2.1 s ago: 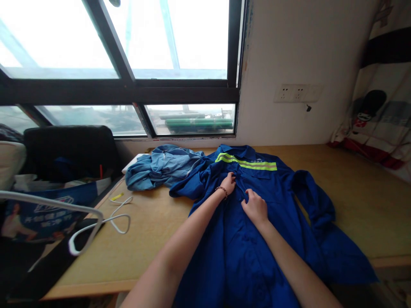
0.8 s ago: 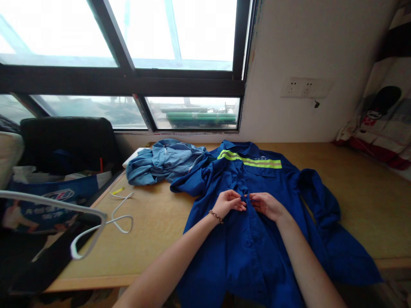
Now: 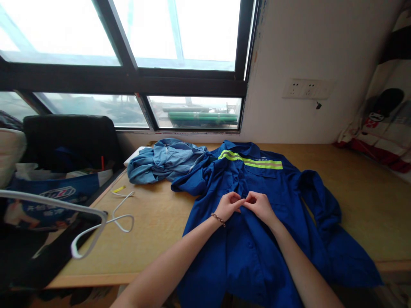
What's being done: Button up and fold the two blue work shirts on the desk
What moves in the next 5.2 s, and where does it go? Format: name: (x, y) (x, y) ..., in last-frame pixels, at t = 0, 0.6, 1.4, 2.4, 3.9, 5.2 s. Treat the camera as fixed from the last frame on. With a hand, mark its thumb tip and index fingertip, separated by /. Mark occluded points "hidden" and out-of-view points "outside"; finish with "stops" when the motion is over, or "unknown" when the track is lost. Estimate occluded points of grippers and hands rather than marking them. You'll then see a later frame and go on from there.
dark blue work shirt with reflective stripe: (254, 216) (253, 217) (254, 216) (260, 199) (262, 198) (265, 201)
left hand: (246, 200)/(242, 201) (242, 198)/(234, 196) (243, 201)/(241, 197) (252, 203)/(253, 196) (254, 209)/(254, 190) (287, 297)/outside
right hand: (243, 202)/(247, 205) (239, 205)/(243, 200) (253, 197)/(252, 188) (257, 198)/(255, 199) (282, 191)/(283, 192) (268, 223)/(273, 226)

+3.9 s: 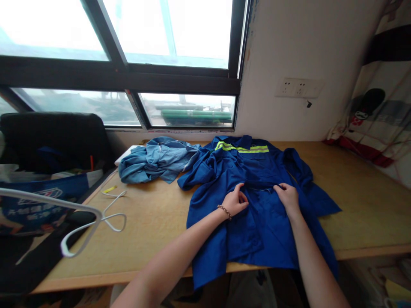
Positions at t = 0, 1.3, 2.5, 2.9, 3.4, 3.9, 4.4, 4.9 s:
left hand: (247, 205)/(247, 186) (273, 282)/(284, 295) (248, 216)/(248, 205) (245, 212)/(242, 207) (246, 211)/(240, 208) (242, 208)/(240, 208) (240, 203)/(234, 204) (241, 205)/(235, 204)
right hand: (274, 186)/(274, 188) (259, 217)/(265, 220) (255, 207)/(248, 205) (252, 206)/(249, 209) (246, 209)/(246, 209) (242, 209)/(247, 211) (240, 208)/(242, 208) (241, 204)/(243, 207)

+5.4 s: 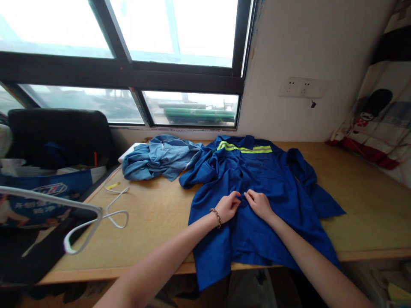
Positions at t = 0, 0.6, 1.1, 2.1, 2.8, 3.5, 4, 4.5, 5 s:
dark blue work shirt with reflective stripe: (256, 192) (256, 178) (255, 180) (255, 180) (252, 185) stops
left hand: (238, 205)/(244, 198) (237, 195)/(240, 175) (247, 198)/(242, 177) (254, 207)/(250, 208) (244, 212)/(240, 210) (242, 206)/(238, 202) (240, 209)/(238, 207) (240, 205)/(238, 206) (236, 204)/(232, 201)
right hand: (246, 194)/(249, 201) (248, 176)/(247, 180) (246, 202)/(248, 197) (258, 192)/(253, 192) (243, 205)/(242, 208) (248, 202)/(243, 203) (242, 206)/(241, 207) (241, 207)/(244, 211) (239, 208)/(239, 208)

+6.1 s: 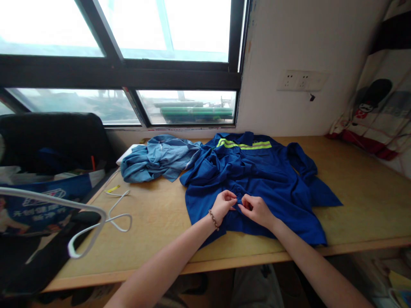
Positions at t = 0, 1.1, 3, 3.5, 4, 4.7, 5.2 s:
dark blue work shirt with reflective stripe: (252, 182) (252, 182) hidden (273, 211) (267, 210) (259, 205) (259, 208)

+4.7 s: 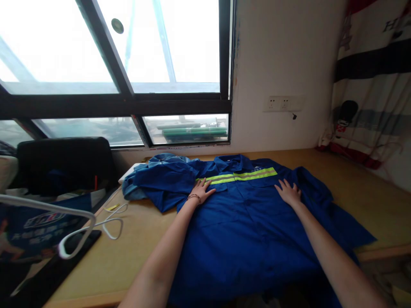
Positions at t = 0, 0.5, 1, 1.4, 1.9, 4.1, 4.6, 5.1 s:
dark blue work shirt with reflective stripe: (254, 218) (253, 220) (248, 223) (243, 222) (243, 222) (249, 217) (250, 218) (241, 221)
left hand: (214, 190)/(211, 181) (198, 181)/(193, 173) (185, 179)/(175, 169) (197, 179)/(201, 180) (184, 176)/(199, 181) (196, 185)/(200, 181) (196, 189)/(199, 182) (185, 182)/(181, 175)
right hand: (277, 186)/(280, 181) (337, 185)/(333, 183) (298, 162)/(298, 163) (271, 192)/(261, 183) (272, 192)/(267, 182) unknown

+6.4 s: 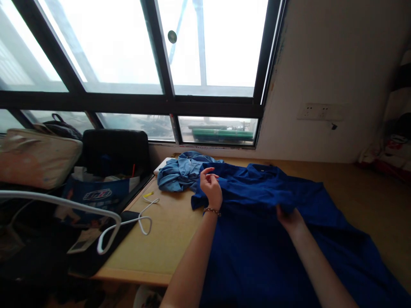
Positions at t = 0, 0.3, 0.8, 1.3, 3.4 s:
dark blue work shirt with reflective stripe: (275, 231) (277, 232) (277, 232) (280, 231) (292, 212)
left hand: (213, 176)/(214, 169) (218, 186)/(221, 178) (226, 188)/(222, 179) (241, 193)/(237, 185) (227, 174)/(226, 171)
right hand: (282, 198)/(279, 195) (298, 201)/(293, 199) (280, 186)/(280, 184) (328, 201)/(334, 203) (369, 192)/(369, 178)

